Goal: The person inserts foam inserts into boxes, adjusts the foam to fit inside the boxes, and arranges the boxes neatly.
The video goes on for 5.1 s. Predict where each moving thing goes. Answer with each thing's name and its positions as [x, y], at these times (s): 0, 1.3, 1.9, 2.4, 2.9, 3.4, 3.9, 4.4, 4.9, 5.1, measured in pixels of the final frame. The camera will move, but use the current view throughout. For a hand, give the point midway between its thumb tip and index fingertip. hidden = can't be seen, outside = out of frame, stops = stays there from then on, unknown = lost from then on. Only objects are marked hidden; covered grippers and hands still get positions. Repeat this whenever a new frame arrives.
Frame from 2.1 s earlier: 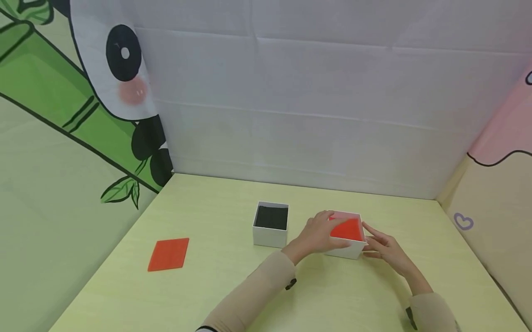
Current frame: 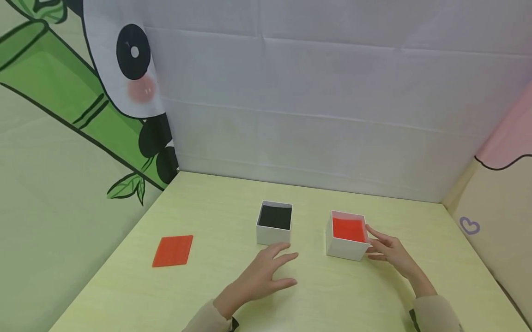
left hand: [289, 266] [247, 246] [224, 237] [203, 232] [184, 234] [173, 245] [169, 249] stops

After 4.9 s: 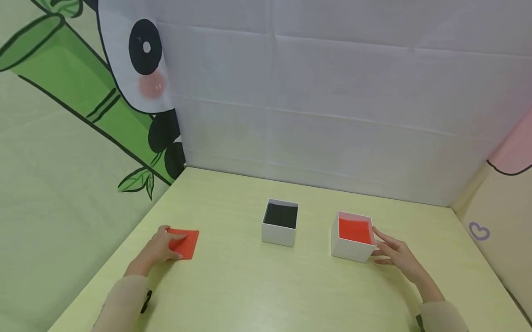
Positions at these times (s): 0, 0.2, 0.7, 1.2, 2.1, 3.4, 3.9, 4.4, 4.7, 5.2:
red square foam insert: [182, 244] [183, 242] [184, 240] [187, 235] [223, 242] [270, 251] [290, 249] [304, 244] [313, 239] [327, 234]
left hand: [177, 245] [178, 244] [177, 238] [180, 228] [206, 238] [246, 248] [266, 244] [284, 239] [295, 235] [310, 229]

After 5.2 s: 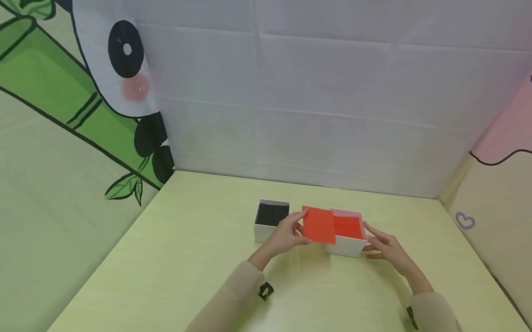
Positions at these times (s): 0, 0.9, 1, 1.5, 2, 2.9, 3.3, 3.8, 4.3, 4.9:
red square foam insert: [318, 225] [340, 215] [340, 215] [347, 217] [348, 218] [348, 220] [350, 222] [353, 222] stops
left hand: [303, 223] [325, 213] [326, 213] [335, 214] [331, 212] [332, 218] [338, 218] [350, 222] stops

